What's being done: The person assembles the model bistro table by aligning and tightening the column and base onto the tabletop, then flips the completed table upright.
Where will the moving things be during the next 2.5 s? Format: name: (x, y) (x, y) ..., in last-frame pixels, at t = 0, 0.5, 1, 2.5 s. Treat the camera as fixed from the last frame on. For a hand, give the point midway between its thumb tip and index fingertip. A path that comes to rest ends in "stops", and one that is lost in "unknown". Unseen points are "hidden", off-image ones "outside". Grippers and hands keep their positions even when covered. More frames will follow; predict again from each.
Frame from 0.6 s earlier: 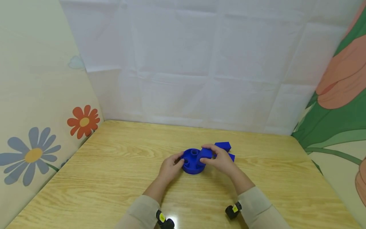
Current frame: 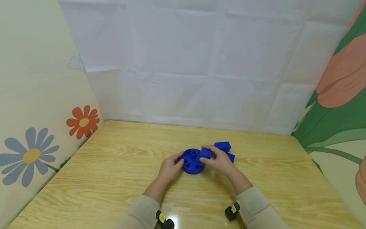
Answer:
blue square table leg: (205, 156) (203, 158) (204, 159) (196, 157)

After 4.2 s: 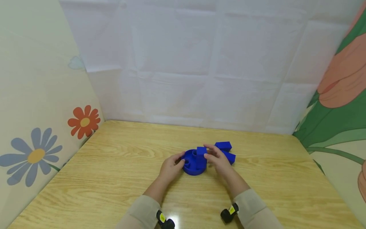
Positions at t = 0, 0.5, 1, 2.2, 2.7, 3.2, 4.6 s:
right hand: (193, 149) (193, 150) (196, 152) (193, 154) (193, 155) (191, 154) (221, 149)

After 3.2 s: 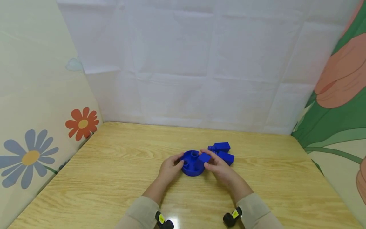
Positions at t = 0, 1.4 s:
left hand: (172, 156) (180, 152)
right hand: (190, 155) (219, 150)

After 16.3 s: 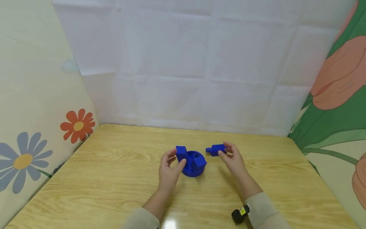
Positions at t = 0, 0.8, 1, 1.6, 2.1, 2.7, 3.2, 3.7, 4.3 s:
round blue tabletop with three sockets: (193, 164) (193, 164) (195, 164) (194, 165) (195, 166) (197, 168) stops
blue square table leg: (199, 163) (199, 162) (197, 164) (189, 164) stops
blue square table leg: (217, 150) (218, 150) (217, 150) (219, 151) (223, 150) (219, 154) (210, 158) (207, 161) (205, 162)
left hand: (169, 153) (188, 159) (186, 160) (176, 156) stops
right hand: (209, 146) (207, 146) (208, 147) (208, 152) (213, 149) (208, 148) (198, 151) (194, 155) (192, 157)

